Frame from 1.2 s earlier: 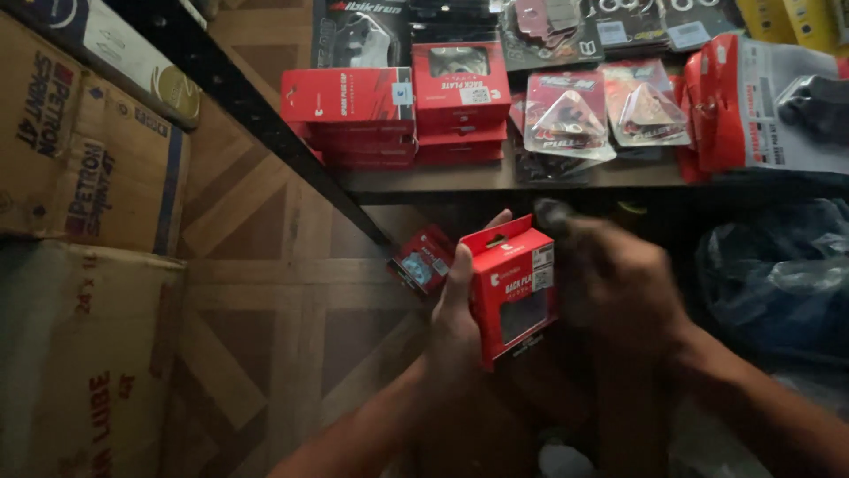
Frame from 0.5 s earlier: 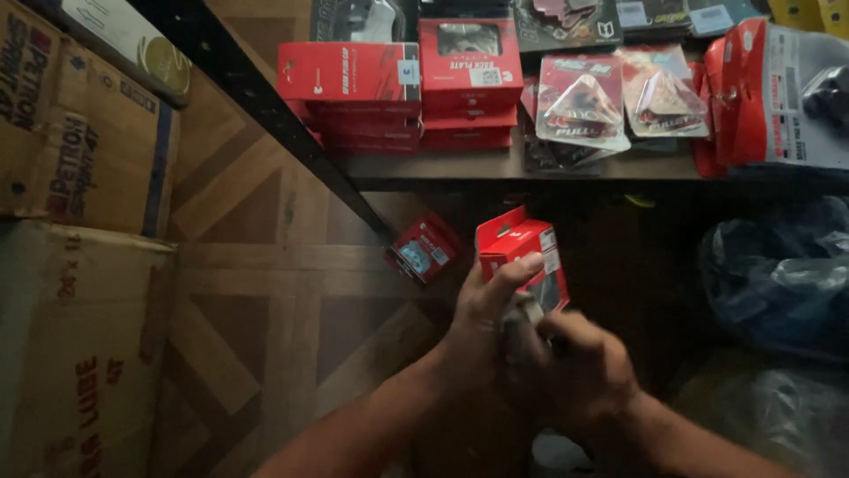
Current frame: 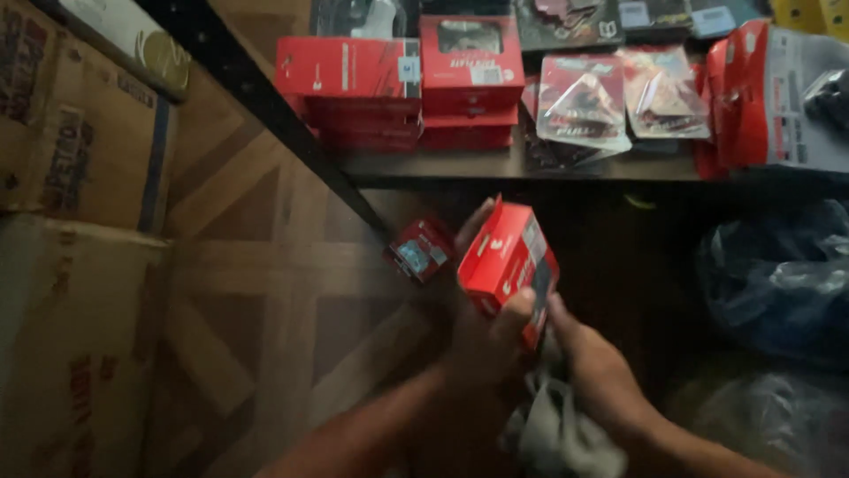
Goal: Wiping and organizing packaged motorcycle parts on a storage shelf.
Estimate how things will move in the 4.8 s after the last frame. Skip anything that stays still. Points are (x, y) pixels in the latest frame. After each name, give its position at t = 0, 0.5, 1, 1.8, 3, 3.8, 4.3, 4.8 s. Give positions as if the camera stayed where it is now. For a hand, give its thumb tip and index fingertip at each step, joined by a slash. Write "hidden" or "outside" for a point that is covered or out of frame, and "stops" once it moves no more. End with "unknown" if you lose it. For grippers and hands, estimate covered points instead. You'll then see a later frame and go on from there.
red back plate box with window: (511, 270) (508, 272) (585, 243) (476, 69) (475, 51) (477, 37) stops
red back plate box with window: (422, 251) (422, 251) (422, 251) (422, 251) (422, 251) (440, 238) (513, 289) (539, 272)
gray wiping cloth: (557, 418) (606, 333) (682, 256) (618, 311) (607, 326) (556, 335) (513, 278) (561, 254)
left hand: (520, 290)/(493, 233) (484, 265)/(516, 244) (514, 250)/(530, 233) (489, 124)/(468, 105) (482, 114)/(475, 111) (429, 252)/(420, 214) (502, 280)/(538, 287) (506, 253)/(560, 257)
right hand: (564, 303)/(525, 320) (562, 302)/(556, 285) (685, 202)/(669, 207) (615, 263)/(572, 248) (597, 267)/(566, 274) (567, 306)/(565, 274) (540, 329)/(534, 285) (547, 345)/(563, 269)

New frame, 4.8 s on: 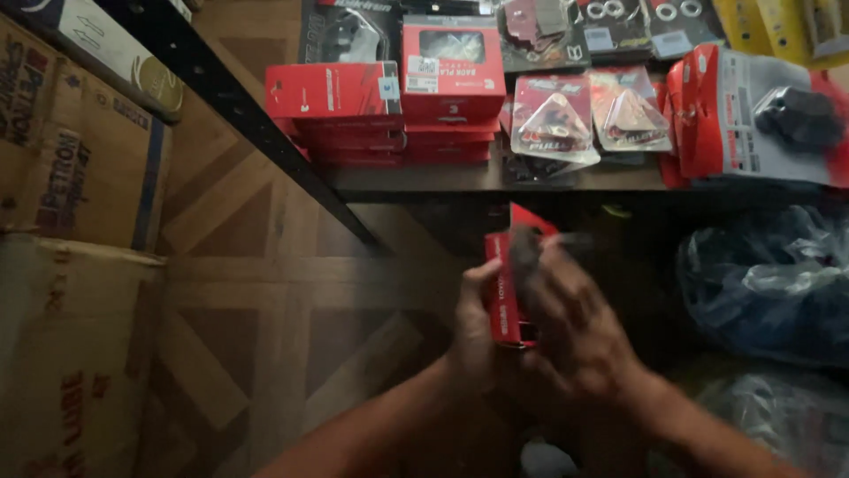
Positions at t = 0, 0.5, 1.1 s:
red back plate box with window: (512, 279) (543, 245) (509, 238)
gray wiping cloth: (533, 263) (595, 339) (545, 202)
left hand: (485, 263)/(536, 266) (460, 234)/(512, 217) (489, 259)/(516, 259)
right hand: (524, 349)/(534, 276) (594, 293)/(585, 272) (564, 255)/(557, 203)

